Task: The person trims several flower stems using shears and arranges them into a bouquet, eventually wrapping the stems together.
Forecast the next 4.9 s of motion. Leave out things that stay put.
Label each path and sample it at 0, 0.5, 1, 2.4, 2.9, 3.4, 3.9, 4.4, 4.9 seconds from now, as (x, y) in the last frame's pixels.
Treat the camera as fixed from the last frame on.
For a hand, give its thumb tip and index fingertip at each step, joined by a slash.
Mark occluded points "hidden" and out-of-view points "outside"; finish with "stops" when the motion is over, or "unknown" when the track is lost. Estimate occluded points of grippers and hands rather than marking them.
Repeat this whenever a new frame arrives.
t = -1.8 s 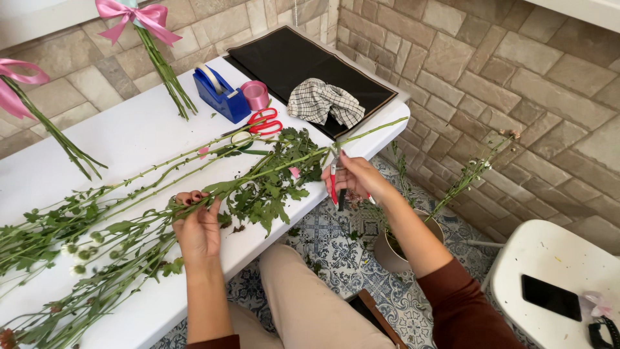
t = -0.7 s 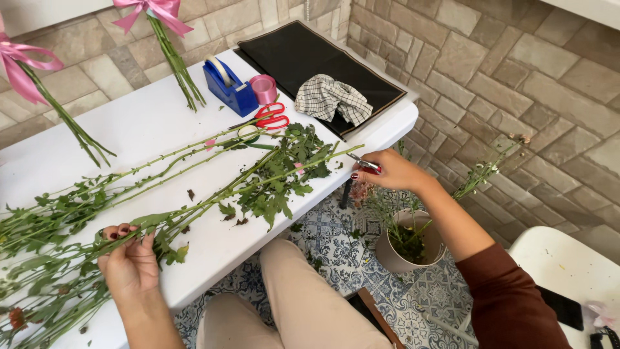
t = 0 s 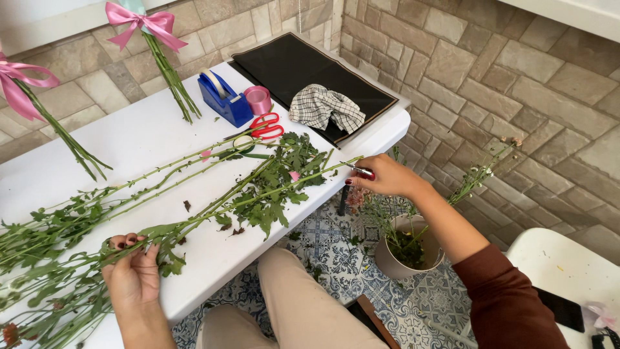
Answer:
red-handled pruning shears: (360, 172) (360, 173) (351, 165) (351, 170) (342, 151) (180, 168) (171, 155) (156, 165) (192, 208)
white flower stem: (165, 231) (166, 231) (166, 228) (166, 229) (165, 228) (71, 213) (90, 169) (81, 196) (93, 189)
orange-red flower stem: (145, 252) (145, 252) (145, 252) (145, 252) (145, 252) (145, 252) (145, 252) (145, 252) (128, 263)
left hand: (141, 248)/(125, 246) (146, 248)/(130, 246) (141, 247)/(125, 245) (142, 248)/(129, 245) (139, 244)/(128, 245) (81, 208)/(64, 205) (121, 278)/(112, 264) (113, 282)/(111, 269) (94, 275)/(97, 267)
right hand: (349, 181)/(352, 175) (349, 182)/(358, 180) (343, 173)/(363, 175) (341, 181)/(360, 178) (332, 160)/(335, 151) (183, 174)/(163, 174) (171, 162)/(158, 161) (159, 170)/(148, 163) (192, 215)/(184, 215)

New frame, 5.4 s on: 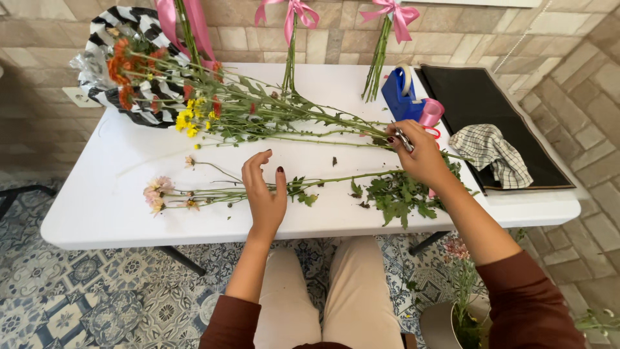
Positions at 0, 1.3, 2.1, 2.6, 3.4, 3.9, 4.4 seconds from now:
red-handled pruning shears: (403, 140) (425, 234) (380, 200) (387, 201) (403, 197) (381, 207) (386, 200)
orange-red flower stem: (266, 102) (334, 158) (338, 164) (344, 163) (337, 162) stops
left hand: (277, 171)/(270, 154) (342, 163)/(334, 154) (345, 163)/(341, 155) (345, 166)/(340, 155) (344, 166)/(341, 156) (334, 158)/(338, 148) (341, 161)/(343, 158)
right hand: (391, 139)/(386, 135) (431, 228)/(410, 222) (383, 188)/(363, 192) (397, 184)/(378, 190) (431, 181)/(391, 193) (396, 187)/(361, 205) (399, 178)/(366, 196)

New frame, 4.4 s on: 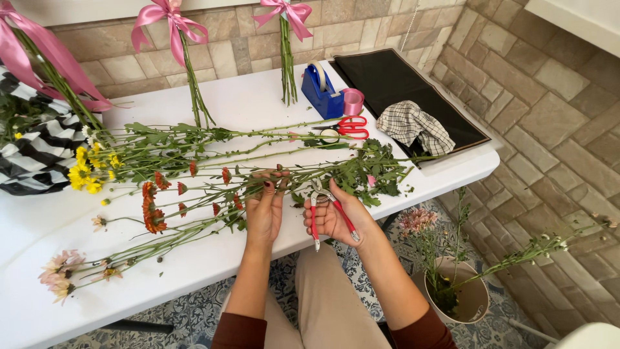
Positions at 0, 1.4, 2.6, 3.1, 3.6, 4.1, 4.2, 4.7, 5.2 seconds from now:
red-handled pruning shears: (325, 206) (327, 200) (342, 207) (326, 225) (321, 221) stops
orange-red flower stem: (268, 178) (272, 177) (278, 198) (278, 197) (284, 198) stops
left hand: (268, 180)/(269, 176) (272, 178)/(275, 176) (291, 194)/(275, 189) (285, 174)/(269, 179) (279, 173)/(270, 176) (277, 177)/(264, 176) stops
right hand: (332, 180)/(305, 207) (346, 173)/(314, 201) (355, 179)/(321, 209) (335, 197)/(306, 229) (326, 196)/(304, 227) (327, 193)/(309, 222) (326, 191)/(310, 220) (327, 192)/(315, 215) (326, 193)/(315, 216)

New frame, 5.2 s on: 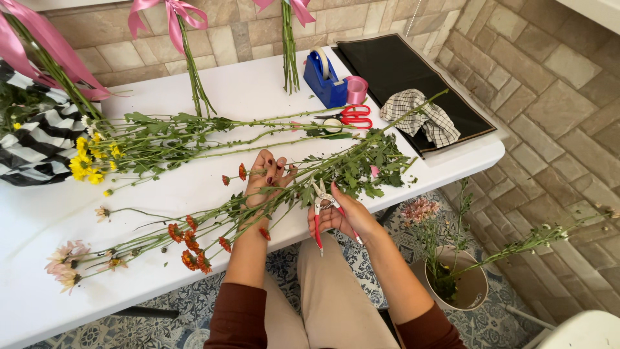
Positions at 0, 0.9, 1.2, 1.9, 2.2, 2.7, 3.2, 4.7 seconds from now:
red-handled pruning shears: (325, 207) (326, 213) (328, 199) (361, 146) (364, 132) (482, 175) (465, 183) (445, 170)
orange-red flower stem: (287, 186) (283, 193) (284, 190) (278, 164) (279, 124) (289, 156) (293, 173) (273, 179)
left hand: (282, 170)/(268, 165) (280, 164)/(271, 168) (276, 167)/(267, 165) (244, 127)/(246, 112) (294, 168)/(255, 137) (292, 151)/(293, 144) (299, 168)/(299, 161) (285, 173)/(285, 167)
right hand: (331, 184)/(319, 207) (331, 181)/(315, 215) (343, 174)/(309, 198) (365, 147)/(362, 144) (373, 132)/(366, 127) (460, 179)/(453, 170) (447, 189)/(450, 185) (429, 176)/(437, 178)

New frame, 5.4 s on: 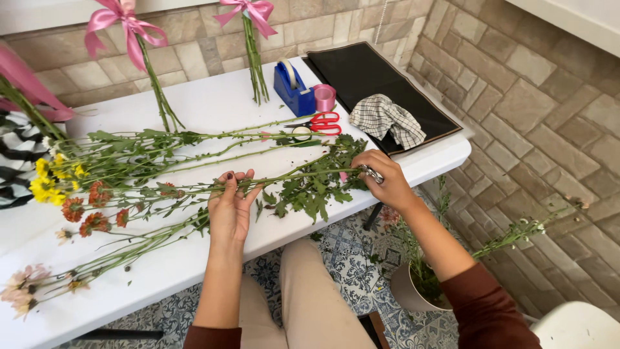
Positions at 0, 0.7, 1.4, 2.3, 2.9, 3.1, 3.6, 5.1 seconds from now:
red-handled pruning shears: (372, 174) (379, 161) (363, 143) (268, 123) (265, 136) (256, 179) (257, 191) (327, 196)
orange-red flower stem: (218, 187) (219, 185) (203, 176) (184, 157) (188, 171) stops
pale pink flower stem: (189, 223) (189, 223) (189, 223) (189, 223) (189, 223) (195, 225) (201, 223) (231, 185)
left hand: (230, 176)/(232, 174) (224, 176)/(227, 173) (206, 168)/(207, 166) (136, 182)/(100, 191) (148, 245)/(149, 232) (133, 257)/(136, 244) (156, 278)/(159, 266) (257, 185)/(243, 171)
right hand: (358, 170)/(351, 167) (354, 162)/(359, 164) (361, 154)/(349, 139) (278, 131)/(266, 122) (269, 147)/(260, 136) (260, 188)/(253, 181) (270, 196)/(257, 191) (316, 202)/(308, 187)

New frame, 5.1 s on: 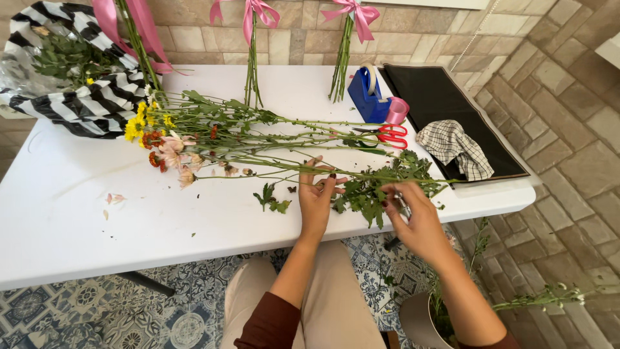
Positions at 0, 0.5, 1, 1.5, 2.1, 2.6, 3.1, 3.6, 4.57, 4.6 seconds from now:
red-handled pruning shears: (400, 204) (362, 211) (341, 210) (341, 205) (345, 220) (387, 215) (490, 230) (482, 214) (476, 212) (475, 212)
pale pink flower stem: (305, 170) (305, 172) (309, 171) (308, 172) (311, 180) (314, 177) (326, 178) stops
left hand: (333, 176)/(321, 159) (322, 175)/(309, 159) (323, 177)/(313, 161) (330, 178)/(320, 160) (326, 180)/(308, 156) (324, 182)/(305, 158) (331, 185)/(319, 165) (330, 185)/(320, 165) (323, 185)/(315, 168) (323, 185)/(314, 168)
right hand: (387, 206)/(382, 190) (351, 207)/(341, 215) (338, 198)/(327, 210) (333, 187)/(335, 204) (338, 214)/(327, 222) (387, 203)/(367, 213) (477, 238)/(478, 240) (467, 219)/(471, 218) (463, 216)/(478, 226) (462, 216)/(477, 226)

